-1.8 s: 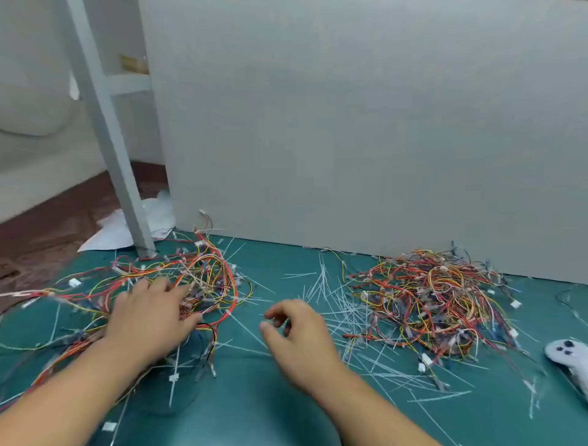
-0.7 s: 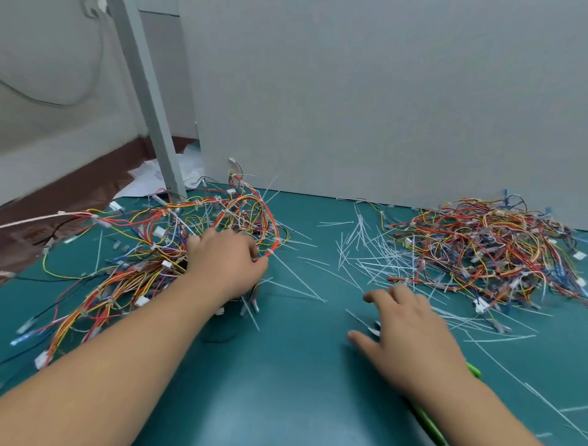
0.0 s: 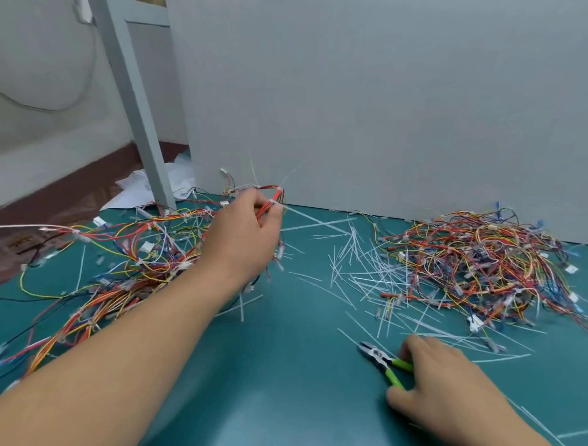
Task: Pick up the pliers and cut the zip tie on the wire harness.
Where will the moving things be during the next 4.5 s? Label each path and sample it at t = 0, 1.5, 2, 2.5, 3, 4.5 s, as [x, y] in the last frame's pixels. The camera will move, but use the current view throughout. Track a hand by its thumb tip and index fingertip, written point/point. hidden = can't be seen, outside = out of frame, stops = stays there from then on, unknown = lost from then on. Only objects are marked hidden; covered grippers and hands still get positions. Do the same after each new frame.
green-handled cutting pliers: [393, 370] [362, 234] [389, 218] [373, 231] [385, 232] [355, 236]
multicolored wire harness with zip ties: [268, 204] [308, 232] [331, 222] [326, 242] [330, 235] [318, 223]
left hand: [274, 201]/[269, 215] [292, 243]/[288, 250] [247, 215]/[242, 241] [304, 251]/[299, 246] [297, 229]/[292, 234] [296, 234]/[302, 220]
right hand: [382, 386]/[399, 364] [345, 231]/[327, 208] [383, 210]/[362, 188] [366, 228]/[350, 202] [368, 233]/[358, 203] [327, 252]/[315, 209]

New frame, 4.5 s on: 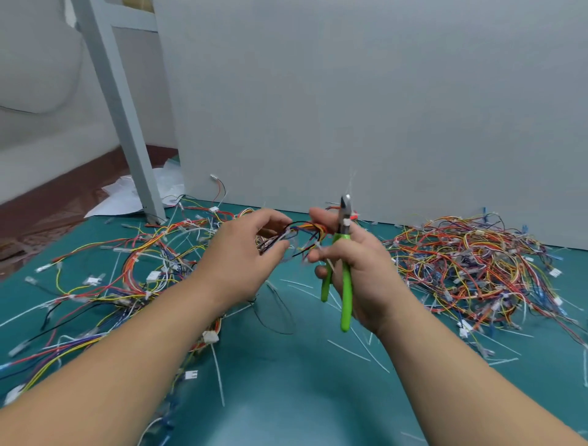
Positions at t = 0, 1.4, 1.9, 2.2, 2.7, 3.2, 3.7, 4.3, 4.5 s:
green-handled cutting pliers: [342, 257] [407, 234] [425, 216] [407, 233] [415, 236] [442, 257] [371, 289] [367, 299] [359, 299]
multicolored wire harness with zip ties: [308, 232] [364, 228] [376, 204] [358, 225] [355, 232] [315, 229] [326, 237] [316, 251] [323, 250]
left hand: [287, 243]/[292, 229] [239, 208]/[236, 227] [236, 294]/[218, 279] [259, 243]/[252, 247] [329, 200]/[363, 237] [301, 250]/[304, 249] [327, 264]/[324, 253] [318, 251]/[328, 252] [325, 251]/[336, 250]
right hand: [317, 261]/[305, 218] [400, 219]/[393, 195] [414, 200]/[405, 172] [394, 226]/[375, 197] [408, 219]/[381, 192] [433, 221]/[407, 225] [358, 290]/[353, 264] [350, 293]/[349, 280] [346, 304]/[338, 285]

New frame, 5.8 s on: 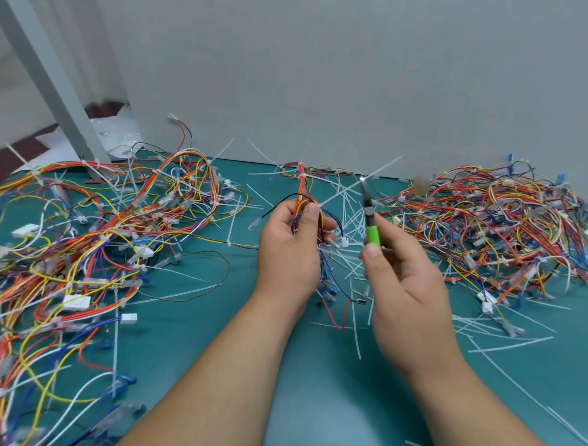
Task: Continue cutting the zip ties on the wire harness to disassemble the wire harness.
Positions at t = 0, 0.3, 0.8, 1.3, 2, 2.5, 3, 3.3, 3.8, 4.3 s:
green-handled cutting pliers: [372, 235] [459, 212] [354, 255] [353, 253] [351, 252] [351, 250] [409, 246] [394, 247] [388, 251] [389, 250]
multicolored wire harness with zip ties: [303, 206] [306, 206] [305, 206] [310, 206] [312, 207] [313, 207] [328, 218] [359, 225] [361, 228] [369, 233]
left hand: [311, 205]/[320, 214] [315, 205]/[324, 214] [314, 206]/[324, 208] [319, 206]/[327, 208] [322, 207]/[327, 210] [322, 208]/[327, 210] [339, 220]/[344, 229] [346, 219]/[346, 258] [358, 240]/[358, 244] [367, 228]/[345, 250]
right hand: [365, 249]/[365, 213] [446, 231]/[448, 198] [354, 255]/[337, 253] [357, 256]/[342, 243] [345, 255]/[341, 241] [345, 253]/[340, 252] [399, 242]/[383, 225] [379, 252]/[364, 223] [367, 257]/[359, 218] [367, 256]/[360, 225]

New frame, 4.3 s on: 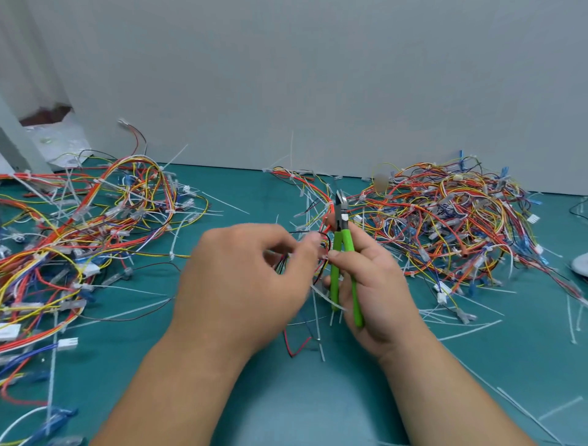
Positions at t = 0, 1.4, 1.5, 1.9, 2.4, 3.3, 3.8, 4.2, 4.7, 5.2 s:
green-handled cutting pliers: [344, 250] [316, 261] [317, 262] [321, 258] [310, 265] [313, 269] [311, 270] [309, 269] stops
multicolored wire harness with zip ties: [322, 235] [290, 235] [293, 237] [275, 233] [267, 227] [275, 223] [271, 224] [273, 223] stops
left hand: [314, 230]/[298, 253] [281, 225]/[294, 222] [294, 228]/[298, 223] [280, 224]/[277, 223] [264, 213]/[267, 207] [271, 214]/[274, 204] [265, 213]/[267, 204] [269, 213]/[270, 205] stops
right hand: [322, 257]/[315, 226] [300, 281]/[295, 224] [301, 283]/[294, 227] [307, 279]/[295, 227] [306, 288]/[283, 233] [315, 260]/[289, 253] [313, 265]/[288, 251] [311, 265]/[288, 250] [305, 264]/[287, 252] [300, 264]/[284, 249]

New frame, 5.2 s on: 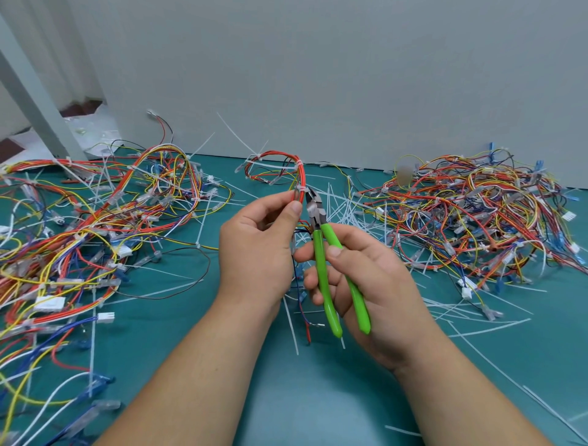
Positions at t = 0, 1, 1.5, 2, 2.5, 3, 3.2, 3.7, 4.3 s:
green-handled cutting pliers: [330, 254] [351, 243] [360, 233] [367, 239] [369, 239] [376, 234] [376, 235] [360, 244] [362, 240]
multicolored wire harness with zip ties: [300, 211] [308, 222] [319, 214] [329, 221] [330, 223] [344, 236] [354, 240] [324, 269] [317, 264]
left hand: [296, 203]/[298, 194] [299, 215]/[303, 216] [307, 221]/[312, 224] [317, 227]/[320, 228] [317, 227]/[322, 228] [335, 243]/[337, 244] [348, 240]/[341, 255] [268, 196]/[290, 217] [273, 197]/[285, 200]
right hand: [325, 250]/[307, 236] [341, 244]/[333, 212] [349, 261]/[361, 212] [359, 259]/[363, 218] [360, 256]/[364, 221] [371, 229]/[349, 218] [369, 230]/[348, 219] [348, 250]/[324, 232] [352, 236]/[337, 217]

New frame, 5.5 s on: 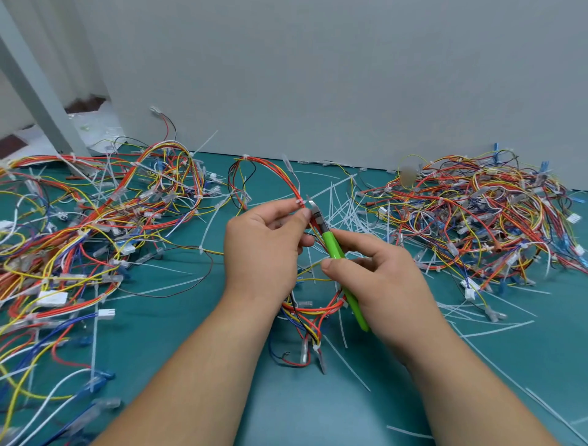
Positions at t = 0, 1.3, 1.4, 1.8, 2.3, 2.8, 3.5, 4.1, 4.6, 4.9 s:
green-handled cutting pliers: [336, 256] [337, 252] [336, 251] [334, 253] [339, 247] [354, 253] [363, 259] [401, 233] [347, 252] [342, 258]
multicolored wire harness with zip ties: [311, 262] [311, 261] [311, 261] [310, 262] [315, 259] [326, 267] [324, 284] [326, 277] [317, 275] [313, 277]
left hand: [304, 210]/[305, 204] [306, 210]/[313, 208] [304, 209]/[312, 208] [302, 206]/[311, 209] [299, 205]/[305, 206] [320, 215]/[320, 209] [225, 175]/[268, 188] [277, 191]/[286, 177] [303, 208]/[303, 198] [304, 207]/[304, 188]
right hand: [325, 265]/[319, 236] [325, 262]/[314, 231] [322, 264]/[314, 230] [319, 267]/[315, 232] [325, 258]/[319, 232] [336, 268]/[332, 228] [343, 285]/[330, 244] [385, 221]/[381, 192] [322, 272]/[332, 237] [323, 262]/[323, 243]

